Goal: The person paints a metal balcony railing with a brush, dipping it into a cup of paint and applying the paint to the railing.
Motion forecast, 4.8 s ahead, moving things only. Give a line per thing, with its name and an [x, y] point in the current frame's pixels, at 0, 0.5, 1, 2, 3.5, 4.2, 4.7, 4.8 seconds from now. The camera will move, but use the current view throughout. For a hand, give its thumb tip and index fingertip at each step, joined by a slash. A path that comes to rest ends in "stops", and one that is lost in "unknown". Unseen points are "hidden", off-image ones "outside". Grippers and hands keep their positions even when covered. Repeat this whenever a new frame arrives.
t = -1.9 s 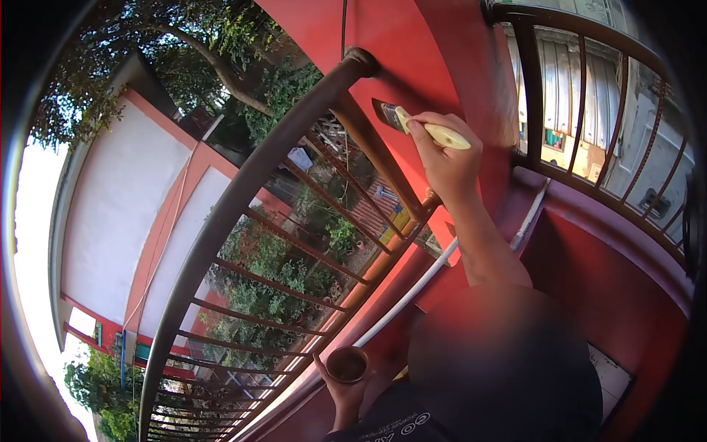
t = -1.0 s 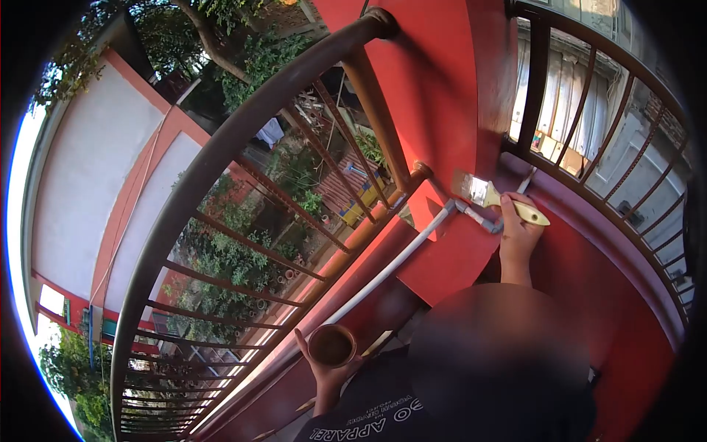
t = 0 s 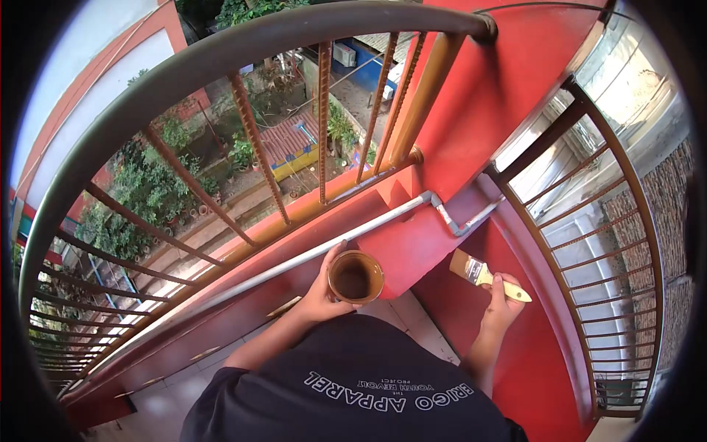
paintbrush with pale yellow handle: [487, 277] [474, 274] [489, 268] [388, 248] [506, 75] [499, 80] [525, 67] [506, 69]
plastic cup of brown paint: [355, 277] [340, 272] [362, 266] [353, 261] [310, 272] [302, 265] [300, 271] [300, 271]
left hand: [359, 308]/[338, 241] [344, 308]/[344, 250] [365, 301]/[356, 221] [359, 287]/[346, 233] [341, 291]/[311, 251] [333, 284]/[301, 245] [334, 289]/[303, 251] [332, 289]/[300, 251]
right hand: [497, 276]/[497, 274] [485, 274]/[486, 272] [508, 271]/[510, 264] [393, 235]/[395, 237] [509, 72]/[513, 74] [499, 78]/[504, 80] [522, 66]/[527, 69] [506, 73]/[510, 75]

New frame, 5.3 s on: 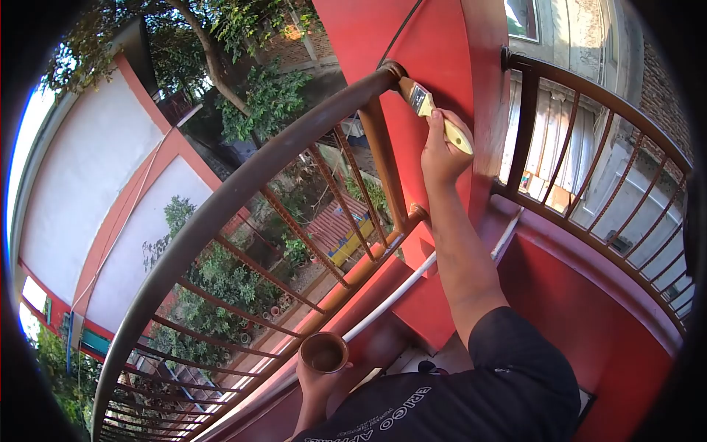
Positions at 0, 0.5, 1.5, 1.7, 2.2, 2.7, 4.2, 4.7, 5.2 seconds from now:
paintbrush with pale yellow handle: [432, 113] [416, 91] [376, 31] [369, 40] [368, 33] [428, 12] outside outside hidden
plastic cup of brown paint: [324, 354] [325, 355] [324, 348] [321, 348] [321, 345] [327, 341] [331, 347] [314, 208] [285, 93]
thin black cable: [402, 27] [402, 27] [402, 27] [402, 27] [402, 27] [402, 27] outside outside outside
left hand: [353, 363]/[319, 339] [352, 364]/[317, 340] [350, 358]/[319, 335] [348, 356]/[315, 333] [346, 354]/[316, 331] [352, 353]/[323, 327] [356, 368]/[331, 331] [345, 259]/[323, 177] [301, 90]/[247, 78]
right hand: [432, 113]/[434, 112] [420, 91]/[425, 89] [364, 26]/[374, 25] [356, 39]/[368, 35] [357, 34]/[369, 29] outside unknown

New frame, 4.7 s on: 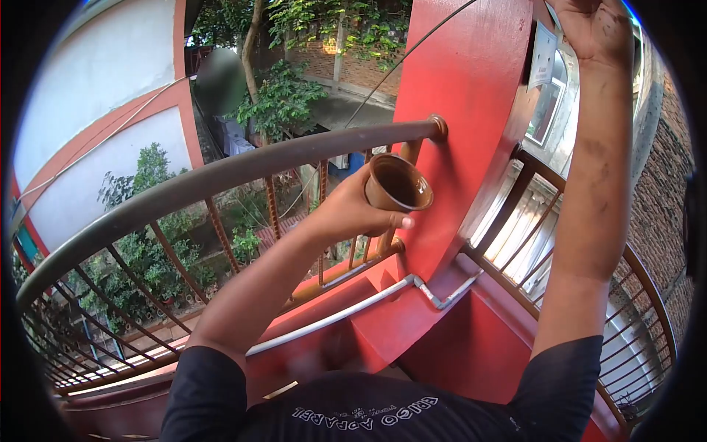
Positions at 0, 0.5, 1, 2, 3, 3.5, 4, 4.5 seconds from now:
paintbrush with pale yellow handle: [558, 62] [582, 103] [602, 156] [427, 90] [455, 86] [483, 82] [454, 105] [451, 101]
plastic cup of brown paint: [397, 186] [396, 105] [403, 125] [396, 131] [398, 127] [399, 120] [387, 92] [383, 90]
thin black cable: [440, 24] [455, 35] [418, 59] [395, 73] [424, 59] [433, 51] [394, 43] [373, 53]
left hand: [414, 224]/[403, 171] [423, 113]/[362, 76] [423, 133]/[375, 84] [417, 143]/[368, 96] [422, 144]/[354, 91] [422, 137]/[353, 87] [407, 109]/[352, 68] [404, 106]/[360, 68]

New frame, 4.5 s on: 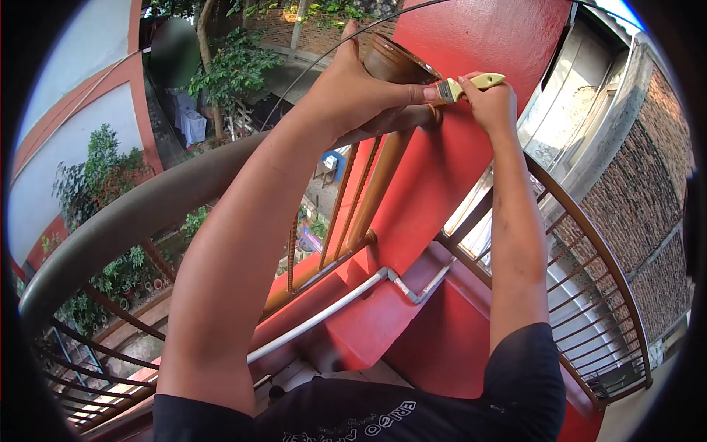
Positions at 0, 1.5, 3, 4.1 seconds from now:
paintbrush with pale yellow handle: [460, 87] [458, 143] [483, 107] [423, 34]
thin black cable: [398, 13] [419, 14] [352, 39] [406, 6]
left hand: [434, 98]/[358, 32] [438, 105]/[370, 39] [451, 83]/[364, 48] [423, 84]/[334, 35]
right hand: [459, 81]/[463, 85] [462, 143]/[463, 143] [489, 101]/[486, 102] [413, 53]/[420, 53]

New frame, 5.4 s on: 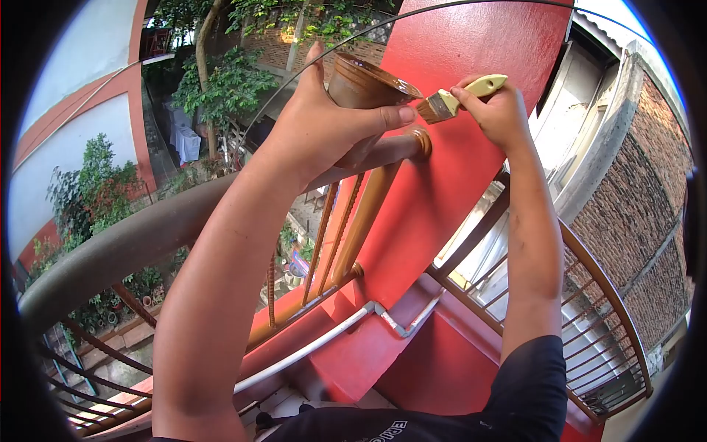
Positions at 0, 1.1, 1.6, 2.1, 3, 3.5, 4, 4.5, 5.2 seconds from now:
paintbrush with pale yellow handle: [457, 97] [441, 191] [455, 201] [446, 207] [476, 256] [528, 238] [517, 75] [466, 51] [448, 33]
plastic cup of brown paint: [366, 97] [356, 106] [358, 107] [355, 108] [349, 110] [364, 107] [375, 106] [375, 98] [380, 94]
thin black cable: [425, 9] [371, 20] [392, 9] [395, 4] [377, 20] [307, 78] [478, 14] [470, 14] [479, 51]
left hand: [407, 119]/[318, 62] [398, 111]/[349, 72] [393, 102]/[357, 76] [385, 96]/[357, 85] [383, 95]/[357, 83] [403, 123]/[360, 78] [417, 155]/[309, 51] [416, 152]/[292, 35] [433, 146]/[325, 37]
right hand: [455, 88]/[456, 91] [444, 190]/[448, 188] [452, 195]/[456, 195] [446, 205]/[452, 206] [485, 260]/[485, 258] [536, 256]/[539, 244] [546, 71]/[532, 69] [498, 27]/[486, 25] [454, 34]/[448, 16]

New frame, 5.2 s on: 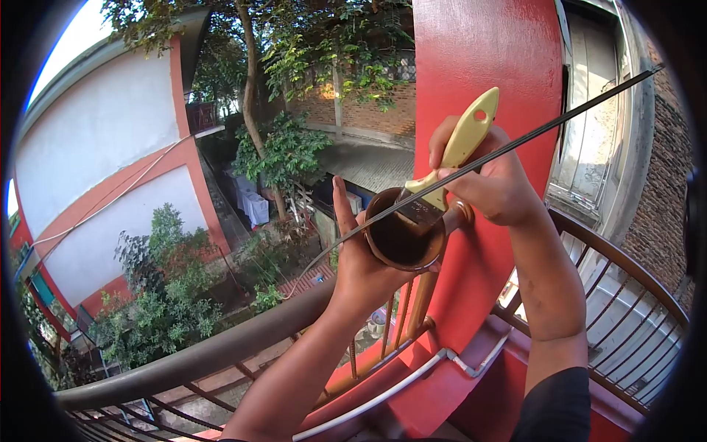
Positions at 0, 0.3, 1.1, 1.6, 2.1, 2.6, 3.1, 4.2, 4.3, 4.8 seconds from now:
paintbrush with pale yellow handle: [440, 179] [440, 200] [455, 167] [461, 143] [487, 154] [447, 155] [460, 145] [469, 170] [472, 167] [483, 216]
plastic cup of brown paint: [404, 231] [406, 238] [410, 224] [407, 220] [403, 218] [401, 219] [399, 221] [383, 204] stops
thin black cable: [475, 165] [477, 185] [467, 164] [457, 162] [451, 164] [450, 166] [453, 167] [422, 170] stops
left hand: [445, 265]/[357, 182] [445, 265]/[413, 198] [437, 258]/[347, 180] [434, 251]/[348, 181] [432, 249]/[346, 182] [432, 250]/[343, 180] [430, 253]/[343, 180] [417, 231]/[332, 185] [418, 232]/[333, 184] [421, 233]/[339, 183]
right hand: [445, 177]/[437, 161] [445, 209]/[435, 196] [471, 149]/[462, 141] [474, 120]/[468, 112] [503, 135]/[499, 126] [447, 122]/[456, 137] [454, 110]/[468, 131] [452, 164]/[463, 170] [455, 159]/[466, 165] [465, 213]/[473, 211]

